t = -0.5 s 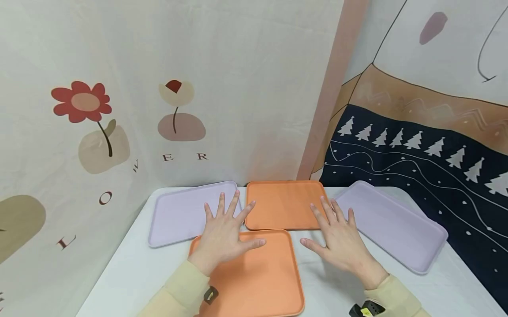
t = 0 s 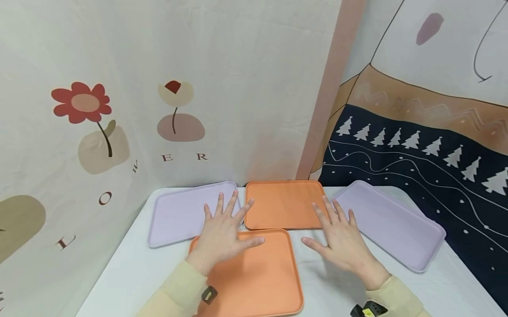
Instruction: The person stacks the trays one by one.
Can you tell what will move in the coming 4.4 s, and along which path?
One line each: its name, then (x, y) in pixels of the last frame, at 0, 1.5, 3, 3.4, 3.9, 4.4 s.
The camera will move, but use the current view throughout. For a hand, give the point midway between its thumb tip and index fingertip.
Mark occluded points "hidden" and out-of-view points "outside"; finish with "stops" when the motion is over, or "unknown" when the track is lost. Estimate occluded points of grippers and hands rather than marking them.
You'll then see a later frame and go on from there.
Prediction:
left hand: (251, 219) (214, 226) (180, 255) (177, 258) (180, 264) (181, 266)

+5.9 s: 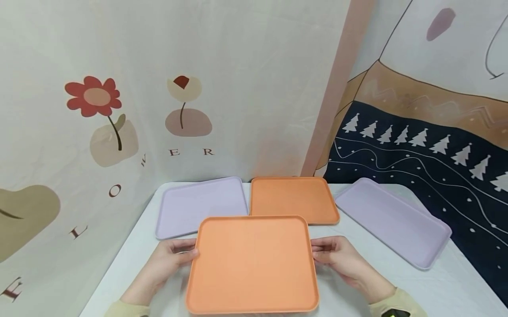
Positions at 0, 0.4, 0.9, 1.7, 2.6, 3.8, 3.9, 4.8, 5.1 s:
orange tray: (253, 262) (262, 260) (275, 257) (291, 255) (300, 256) (301, 261) (300, 262) (299, 266) (298, 266)
left hand: (192, 249) (199, 247) (210, 242) (225, 237) (233, 240) (237, 245) (237, 246) (238, 250) (238, 250)
right hand: (303, 250) (311, 248) (325, 246) (340, 246) (348, 248) (347, 252) (347, 253) (346, 258) (345, 258)

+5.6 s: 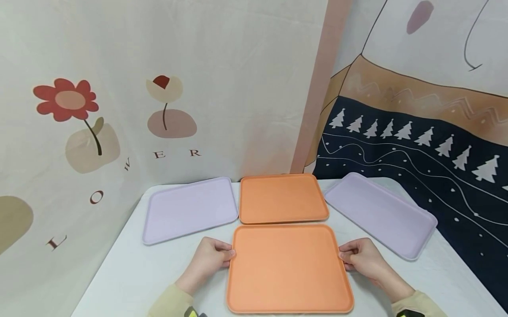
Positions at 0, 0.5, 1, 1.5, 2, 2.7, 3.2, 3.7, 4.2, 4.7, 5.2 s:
left hand: (226, 254) (227, 254) (227, 254) (224, 251) (219, 243) (219, 228) (223, 219) (227, 213) (228, 209) stops
right hand: (333, 255) (333, 255) (333, 256) (334, 254) (337, 248) (337, 234) (335, 224) (332, 217) (328, 214) (323, 212) (322, 213)

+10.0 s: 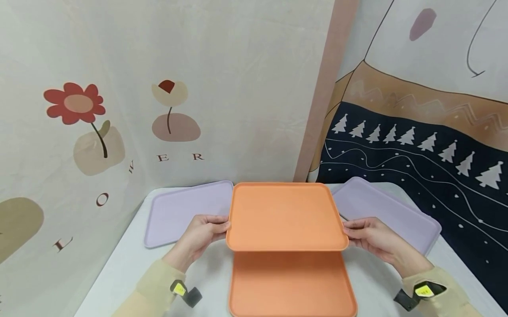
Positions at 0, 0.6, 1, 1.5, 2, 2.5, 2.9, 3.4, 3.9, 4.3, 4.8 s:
orange tray: (286, 215) (287, 226) (288, 233) (289, 245) (289, 252) (290, 260) (290, 264) (290, 266) stops
left hand: (223, 223) (224, 234) (225, 242) (225, 255) (226, 263) (225, 271) (225, 275) (225, 278) (226, 280) stops
right hand: (334, 230) (337, 242) (339, 250) (340, 264) (341, 273) (342, 281) (344, 287) (345, 289) stops

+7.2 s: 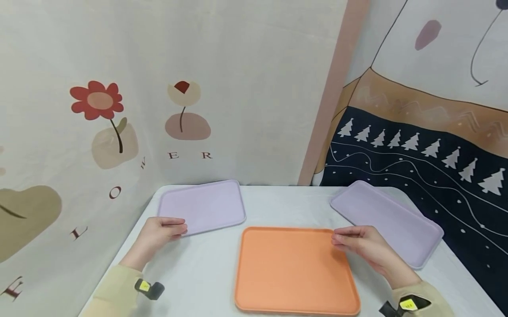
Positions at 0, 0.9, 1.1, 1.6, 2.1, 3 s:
left hand: (178, 227) (152, 226) (148, 226) (142, 226) (145, 226) (148, 227)
right hand: (328, 237) (304, 223) (301, 222) (291, 218) (285, 220) (274, 219)

